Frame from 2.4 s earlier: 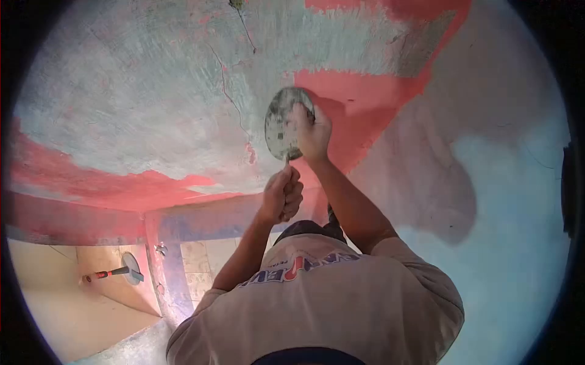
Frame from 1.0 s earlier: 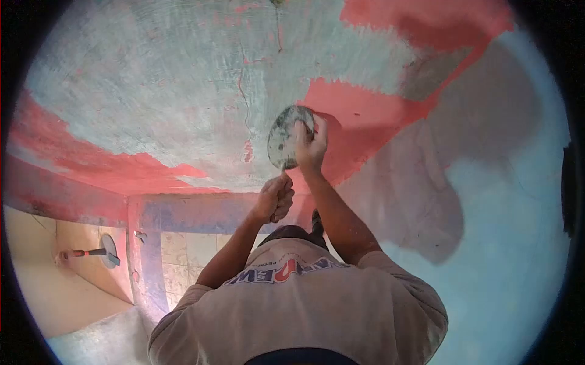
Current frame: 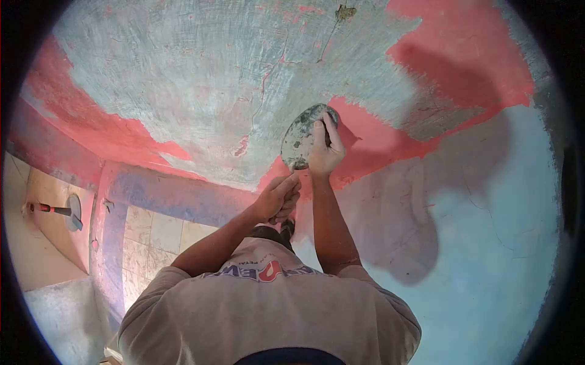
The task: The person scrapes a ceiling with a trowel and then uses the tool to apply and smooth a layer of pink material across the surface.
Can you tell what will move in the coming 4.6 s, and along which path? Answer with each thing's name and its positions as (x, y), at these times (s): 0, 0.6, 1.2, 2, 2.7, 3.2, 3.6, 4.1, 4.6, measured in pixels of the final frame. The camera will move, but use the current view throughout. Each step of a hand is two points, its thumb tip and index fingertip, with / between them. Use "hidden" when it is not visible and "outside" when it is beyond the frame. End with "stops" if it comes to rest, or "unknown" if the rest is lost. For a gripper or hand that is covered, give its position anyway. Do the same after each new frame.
oval metal trowel with wooden handle: (303, 146) (310, 139) (303, 152) (307, 162) (312, 156) (323, 142) (316, 148) (314, 152) (320, 140)
left hand: (295, 173)/(293, 192) (299, 169)/(296, 189) (297, 176)/(295, 195) (302, 148)/(306, 150) (310, 142)/(312, 142) (320, 127)/(322, 132) (314, 133)/(316, 136) (312, 135)/(314, 137) (317, 126)/(317, 132)
right hand: (318, 125)/(324, 115) (327, 118)/(333, 108) (318, 130)/(324, 121) (322, 142)/(317, 147) (325, 133)/(322, 140) (339, 123)/(336, 131) (334, 124)/(329, 127) (331, 128)/(327, 130) (337, 117)/(332, 124)

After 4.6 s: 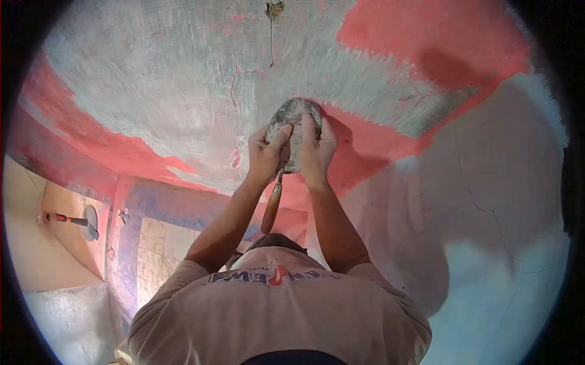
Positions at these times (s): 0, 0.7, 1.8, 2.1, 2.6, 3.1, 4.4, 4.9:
oval metal trowel with wooden handle: (292, 146) (290, 145) (290, 149) (289, 164) (295, 163) (294, 162) (297, 151) (295, 162)
left hand: (287, 131)/(288, 138) (284, 127)/(284, 135) (286, 131)/(289, 133) (285, 146)/(286, 149) (290, 148)/(293, 150) (290, 145)/(293, 146) (294, 134)/(295, 140) (292, 143)/(293, 147)
right hand: (307, 120)/(305, 128) (306, 117)/(303, 126) (306, 121)/(306, 127) (302, 137)/(301, 141) (308, 139)/(307, 148) (307, 136)/(308, 142) (313, 125)/(313, 135) (308, 133)/(307, 140)

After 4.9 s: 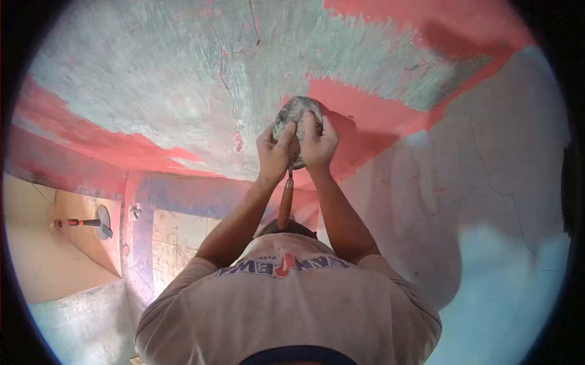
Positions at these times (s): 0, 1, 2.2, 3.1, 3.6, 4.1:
oval metal trowel with wooden handle: (297, 143) (301, 116) (301, 134) (302, 143) (305, 124) (306, 137)
left hand: (292, 123)/(293, 128) (293, 93)/(294, 100) (296, 115)/(299, 119) (298, 123)/(300, 128) (301, 105)/(303, 109) (302, 123)/(304, 123)
right hand: (309, 112)/(309, 119) (314, 79)/(315, 87) (314, 107)/(315, 118) (316, 112)/(315, 119) (320, 97)/(319, 102) (319, 113)/(316, 118)

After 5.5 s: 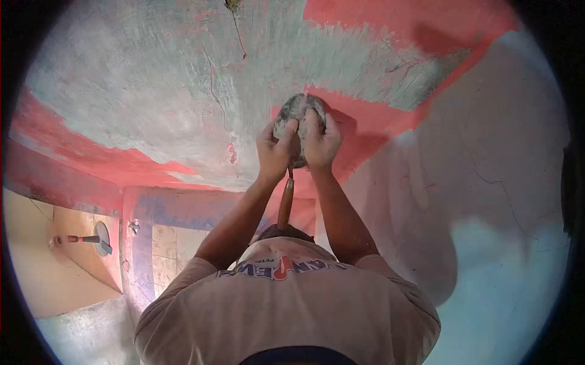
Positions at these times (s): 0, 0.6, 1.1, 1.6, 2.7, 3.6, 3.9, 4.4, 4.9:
oval metal trowel with wooden handle: (298, 141) (297, 153) (300, 149) (299, 146) (299, 130) (298, 146) (300, 136) (296, 144) (295, 145)
left hand: (294, 124)/(296, 125) (292, 139)/(292, 137) (295, 132)/(296, 129) (296, 132)/(296, 131) (294, 112)/(297, 115) (295, 132)/(297, 133) (295, 120)/(298, 125) (291, 127)/(294, 127) (290, 125)/(292, 125)
right hand: (311, 112)/(312, 122) (309, 128)/(310, 139) (312, 123)/(314, 133) (314, 120)/(312, 127) (313, 98)/(315, 106) (313, 120)/(312, 132) (315, 108)/(316, 120) (308, 118)/(311, 128) (307, 116)/(309, 124)

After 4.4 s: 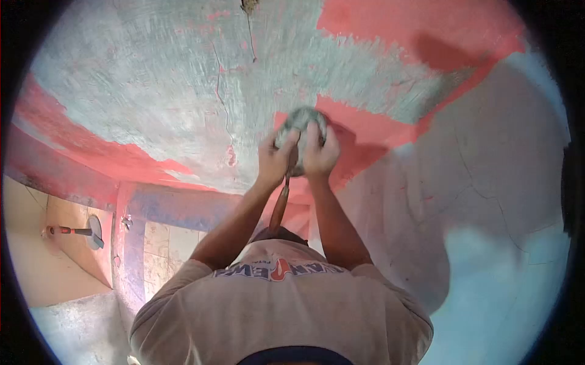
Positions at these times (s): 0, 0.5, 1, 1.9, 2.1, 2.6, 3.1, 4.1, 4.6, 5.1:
oval metal trowel with wooden handle: (298, 151) (296, 152) (295, 138) (299, 118) (295, 137) (286, 144) (288, 130) (280, 140) (271, 153) (264, 142)
left hand: (294, 133)/(297, 134) (293, 132)/(295, 132) (288, 120)/(290, 122) (293, 99)/(295, 100) (292, 113)/(294, 115) (282, 127)/(283, 130) (280, 109)/(282, 115) (272, 125)/(275, 129) (266, 136)/(268, 140) (257, 128)/(259, 133)
right hand: (312, 126)/(313, 136) (311, 123)/(311, 131) (308, 108)/(310, 115) (317, 85)/(319, 96) (313, 102)/(311, 107) (300, 112)/(302, 119) (301, 97)/(304, 104) (291, 113)/(293, 120) (282, 124)/(285, 132) (273, 114)/(278, 119)

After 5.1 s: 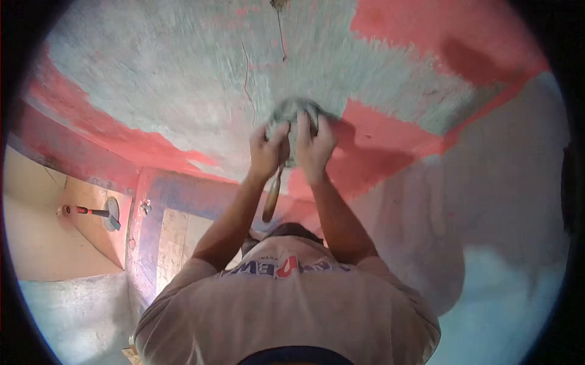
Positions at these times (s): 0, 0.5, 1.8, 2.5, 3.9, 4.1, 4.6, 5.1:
oval metal trowel with wooden handle: (291, 142) (279, 139) (305, 188) (333, 159) (332, 158) (339, 146) (331, 155) (328, 161)
left hand: (284, 127)/(286, 132) (271, 124)/(274, 129) (299, 177)/(306, 176) (332, 147)/(337, 152) (332, 145)/(335, 148) (337, 136)/(340, 137) (332, 141)/(336, 145) (328, 145)/(331, 147)
right hand: (301, 114)/(306, 120) (288, 113)/(294, 119) (319, 175)/(320, 168) (345, 140)/(343, 144) (347, 138)/(343, 142) (357, 123)/(349, 130) (346, 135)/(341, 143) (342, 138)/(339, 146)

